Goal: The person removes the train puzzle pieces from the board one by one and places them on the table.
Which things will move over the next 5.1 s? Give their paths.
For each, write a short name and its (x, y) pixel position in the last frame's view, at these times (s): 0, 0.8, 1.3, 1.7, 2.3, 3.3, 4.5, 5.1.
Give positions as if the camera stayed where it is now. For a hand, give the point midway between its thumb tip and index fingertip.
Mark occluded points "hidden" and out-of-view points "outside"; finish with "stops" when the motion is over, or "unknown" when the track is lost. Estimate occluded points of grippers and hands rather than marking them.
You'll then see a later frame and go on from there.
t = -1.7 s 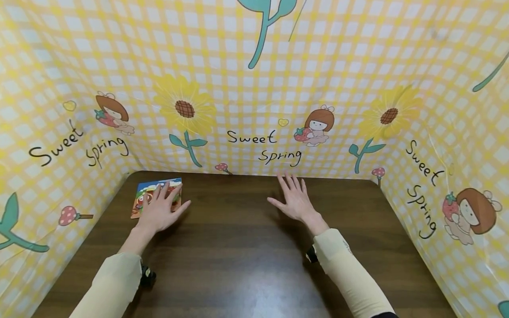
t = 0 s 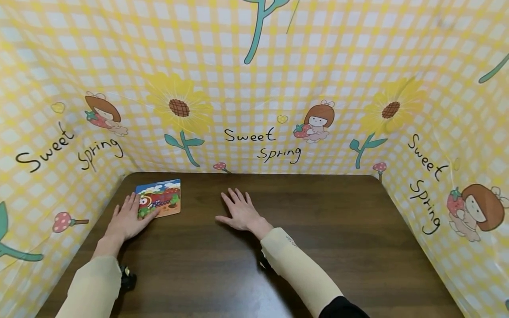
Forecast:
train puzzle board: (157, 199) (171, 205) (180, 209) (183, 209) (191, 211) (213, 213) (231, 212) (231, 212)
red and white puzzle piece: (171, 188) (185, 195) (194, 199) (195, 198) (204, 200) (225, 203) (243, 202) (242, 201)
blue and white puzzle piece: (159, 188) (173, 194) (182, 197) (184, 197) (193, 200) (214, 201) (232, 200) (232, 199)
blue, green and yellow puzzle piece: (146, 191) (160, 195) (170, 198) (172, 198) (181, 201) (202, 202) (220, 200) (219, 200)

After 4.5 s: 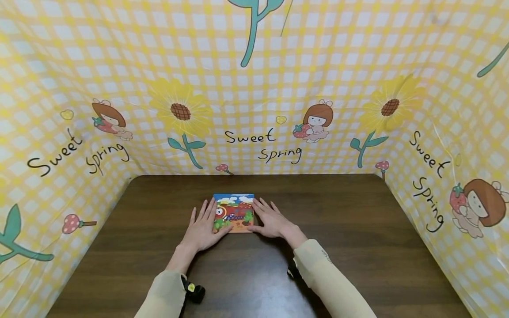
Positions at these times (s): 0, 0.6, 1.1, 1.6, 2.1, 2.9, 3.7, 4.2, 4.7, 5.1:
left hand: (216, 211) (217, 211) (218, 212) (223, 211) (228, 209) unknown
right hand: (241, 213) (241, 201) (236, 201) (236, 200) (236, 200) (237, 200) (238, 199) (240, 197) stops

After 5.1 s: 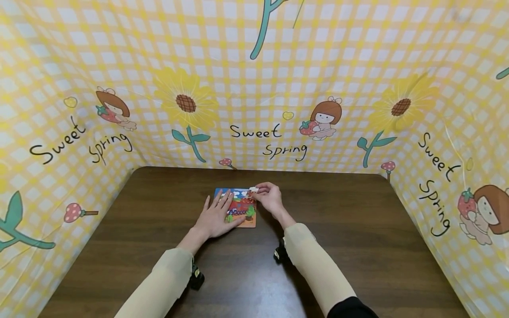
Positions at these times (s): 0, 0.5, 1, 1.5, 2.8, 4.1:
red and white puzzle piece: (252, 193) (254, 189) (254, 189) (258, 186) (293, 197) (300, 198)
right hand: (246, 190) (247, 187) (247, 190) (249, 186) (287, 194) (291, 196)

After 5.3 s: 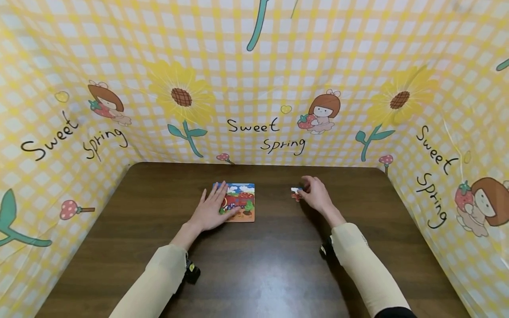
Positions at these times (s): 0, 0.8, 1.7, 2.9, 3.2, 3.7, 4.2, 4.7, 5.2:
blue and white puzzle piece: (234, 190) (234, 190) (234, 190) (233, 190) (233, 190) (235, 188) (243, 187) (264, 186) (282, 185)
right hand: (291, 183) (242, 184) (228, 190) (228, 188) (227, 188) (229, 187) (238, 186) (259, 185) (277, 184)

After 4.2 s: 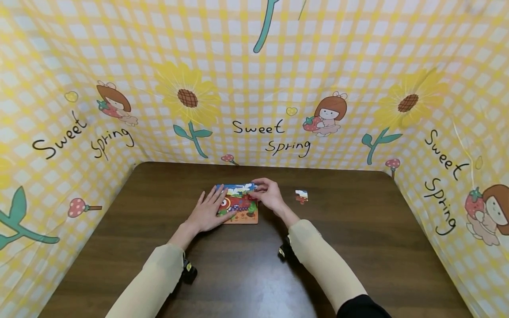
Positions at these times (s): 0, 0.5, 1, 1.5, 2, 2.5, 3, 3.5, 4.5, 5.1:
blue and white puzzle piece: (247, 188) (269, 188) (286, 188) (285, 193) stops
right hand: (243, 187) (264, 186) (282, 186) (279, 193) (279, 195) (279, 195) (277, 192) (260, 183) (222, 190) (219, 191)

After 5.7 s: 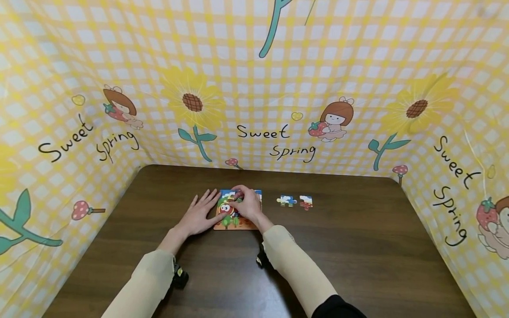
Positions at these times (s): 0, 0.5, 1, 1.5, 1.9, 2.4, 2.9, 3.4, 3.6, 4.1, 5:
blue, green and yellow puzzle piece: (228, 196) (228, 196) (231, 193) (246, 192) (260, 194) (271, 197) (272, 201) (272, 200) (272, 200) (272, 200) hidden
right hand: (223, 195) (223, 194) (226, 191) (239, 189) (254, 190) (264, 194) (264, 196) (264, 198) (264, 199) (264, 199) (244, 207)

